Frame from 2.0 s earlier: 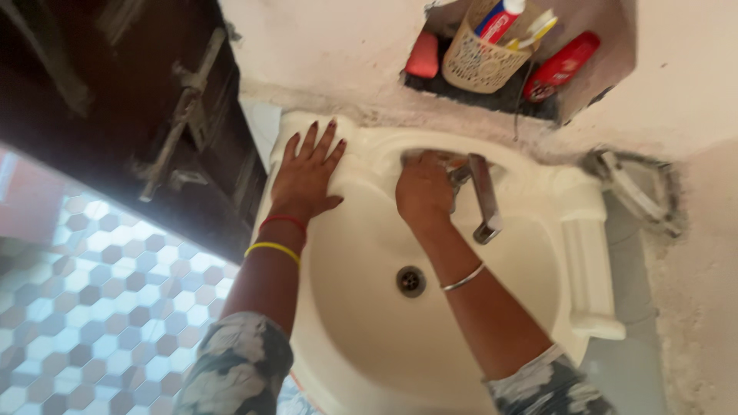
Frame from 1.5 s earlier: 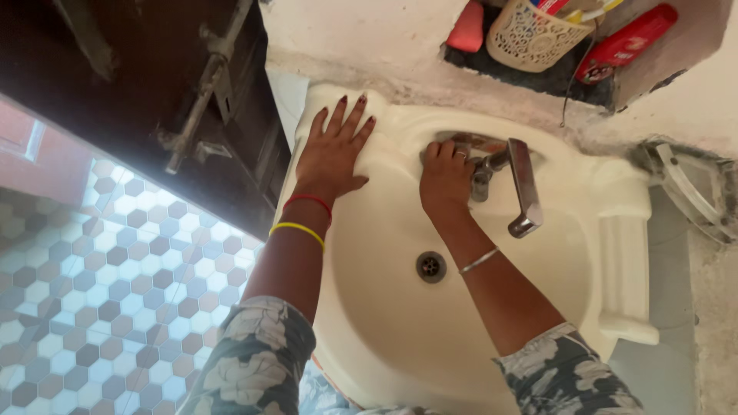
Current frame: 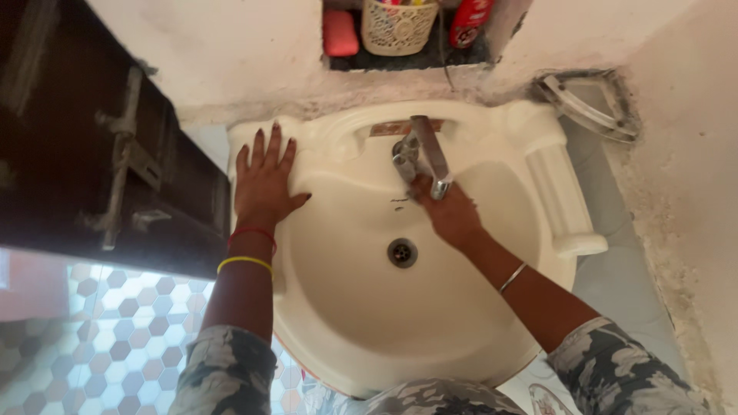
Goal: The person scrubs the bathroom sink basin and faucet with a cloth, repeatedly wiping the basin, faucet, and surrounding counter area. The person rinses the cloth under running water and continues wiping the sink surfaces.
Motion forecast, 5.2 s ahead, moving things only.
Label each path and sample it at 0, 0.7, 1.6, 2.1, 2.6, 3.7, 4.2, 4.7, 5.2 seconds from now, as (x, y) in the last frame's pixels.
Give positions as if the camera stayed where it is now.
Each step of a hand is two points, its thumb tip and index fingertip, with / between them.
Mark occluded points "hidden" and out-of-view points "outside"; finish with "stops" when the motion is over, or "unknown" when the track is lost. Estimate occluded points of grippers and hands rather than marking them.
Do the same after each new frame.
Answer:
small grey cleaning cloth: (415, 184) (462, 151) (448, 132) (447, 128) (447, 133) (418, 183) (388, 144) (381, 154) (387, 146)
right hand: (437, 202)/(423, 177) (461, 177)/(448, 155) (435, 159)/(434, 135) (435, 171)/(434, 134) (433, 159)/(423, 130) (406, 217)/(407, 187) (366, 169)/(373, 151) (365, 185)/(362, 157) (364, 174)/(370, 159)

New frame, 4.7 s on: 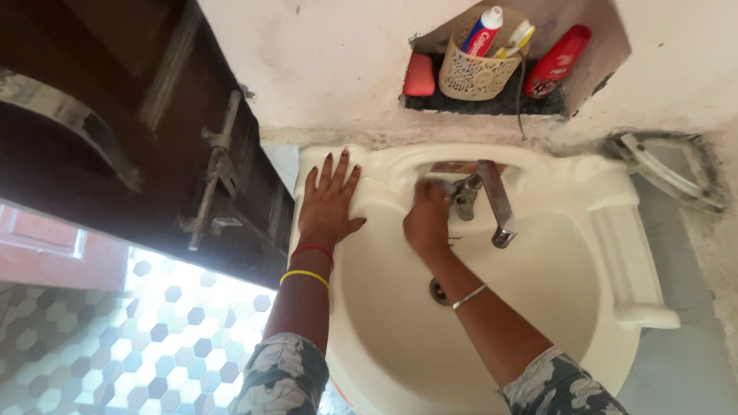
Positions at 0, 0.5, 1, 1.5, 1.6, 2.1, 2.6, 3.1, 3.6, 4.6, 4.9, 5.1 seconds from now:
small grey cleaning cloth: (438, 186) (444, 177) (458, 180) (449, 173) (444, 173) (452, 177) (400, 184) (436, 188) (443, 198) (499, 182) (502, 218) (503, 179)
right hand: (418, 213)/(419, 186) (418, 201)/(425, 188) (429, 200)/(436, 188) (424, 192)/(434, 180) (415, 202)/(426, 189) (425, 196)/(433, 184) (378, 215)/(381, 194) (416, 212)/(424, 197) (432, 228)/(437, 200) (480, 213)/(471, 191) (497, 242)/(489, 232) (491, 216)/(485, 196)

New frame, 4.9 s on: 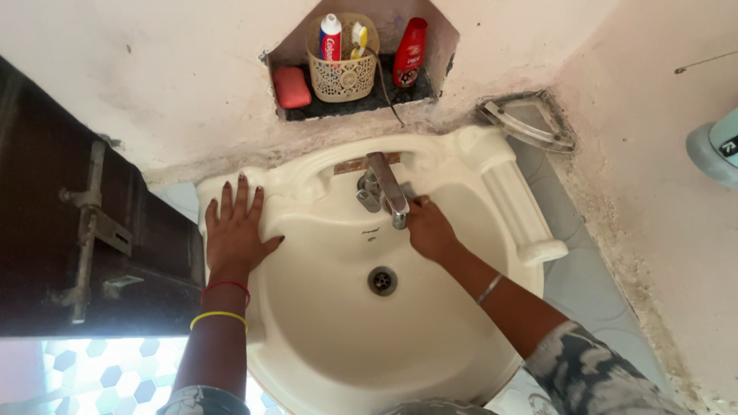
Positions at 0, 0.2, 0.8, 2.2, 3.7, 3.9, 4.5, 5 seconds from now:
small grey cleaning cloth: (413, 199) (404, 165) (456, 173) (370, 167) (391, 202) (397, 205) (427, 198) (405, 157)
left hand: (281, 239)/(260, 187) (280, 240)/(259, 187) (281, 242)/(259, 189) (270, 257)/(244, 210) (266, 249)/(242, 202) (262, 236)/(243, 200) (320, 233)/(309, 188) (317, 241)/(307, 192)
right hand: (415, 223)/(405, 216) (403, 201)/(394, 184) (452, 198)/(442, 172) (370, 186)/(358, 173) (372, 174)/(383, 176) (388, 163)/(385, 180) (394, 204)/(392, 179) (391, 192)/(389, 160)

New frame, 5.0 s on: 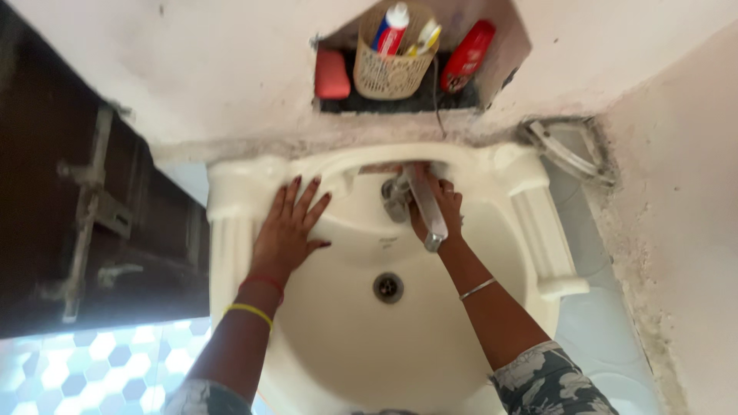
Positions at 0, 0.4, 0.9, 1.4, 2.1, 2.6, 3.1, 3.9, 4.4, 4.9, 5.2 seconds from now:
small grey cleaning cloth: (436, 172) (430, 206) (423, 200) (381, 225) (406, 298) (416, 314) (423, 328) (409, 320) (393, 283) (347, 198) (338, 196)
left hand: (331, 248)/(328, 195) (325, 249)/(330, 195) (325, 249)/(331, 195) (327, 249)/(334, 195) (383, 294)/(381, 266) (393, 313)/(398, 307) (410, 346)/(413, 338) (378, 291)/(375, 278) (362, 273)/(347, 243) (294, 246)/(279, 200) (286, 247)/(273, 198)
right hand: (414, 205)/(418, 172) (428, 228)/(412, 206) (417, 209)/(415, 187) (389, 264)/(376, 232) (416, 277)/(406, 275) (421, 286)/(410, 280) (417, 290)/(413, 279) (401, 307)/(399, 285) (395, 277)/(402, 262) (351, 226)/(339, 212) (339, 228)/(322, 207)

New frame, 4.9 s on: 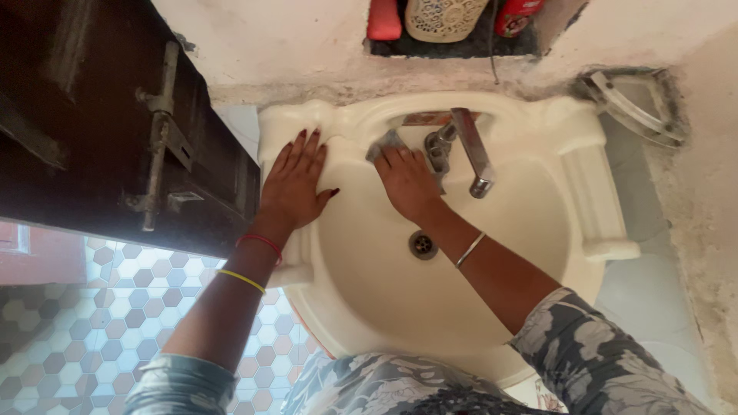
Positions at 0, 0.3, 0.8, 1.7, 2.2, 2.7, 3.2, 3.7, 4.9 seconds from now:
small grey cleaning cloth: (389, 145) (379, 144) (386, 146) (411, 125) (405, 130) (409, 145) (406, 146) (411, 128) (415, 163)
right hand: (391, 173)/(380, 158) (379, 176)/(364, 154) (380, 183)/(375, 151) (397, 156)/(403, 133) (398, 165)/(399, 151) (389, 179)/(399, 146) (395, 183)/(402, 147) (393, 164)/(404, 130) (412, 206)/(413, 168)

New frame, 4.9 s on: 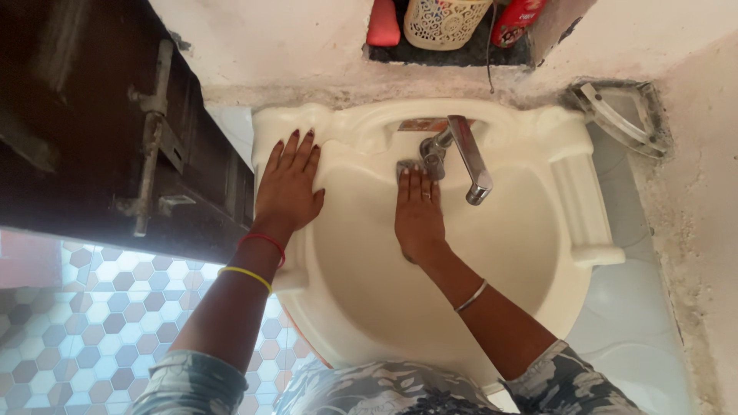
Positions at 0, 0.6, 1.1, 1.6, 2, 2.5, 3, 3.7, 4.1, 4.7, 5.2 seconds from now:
small grey cleaning cloth: (411, 167) (413, 130) (416, 169) (410, 146) (412, 169) (504, 189) (453, 167) (487, 132) (477, 133) (469, 190) (462, 155)
right hand: (406, 210)/(408, 172) (396, 163)/(400, 129) (418, 211)/(415, 174) (389, 172)/(404, 142) (418, 209)/(407, 175) (523, 189)/(522, 170) (459, 191)/(455, 162) (488, 167)/(476, 146) (467, 163)/(459, 139) (462, 184)/(467, 177) (475, 138)/(476, 135)

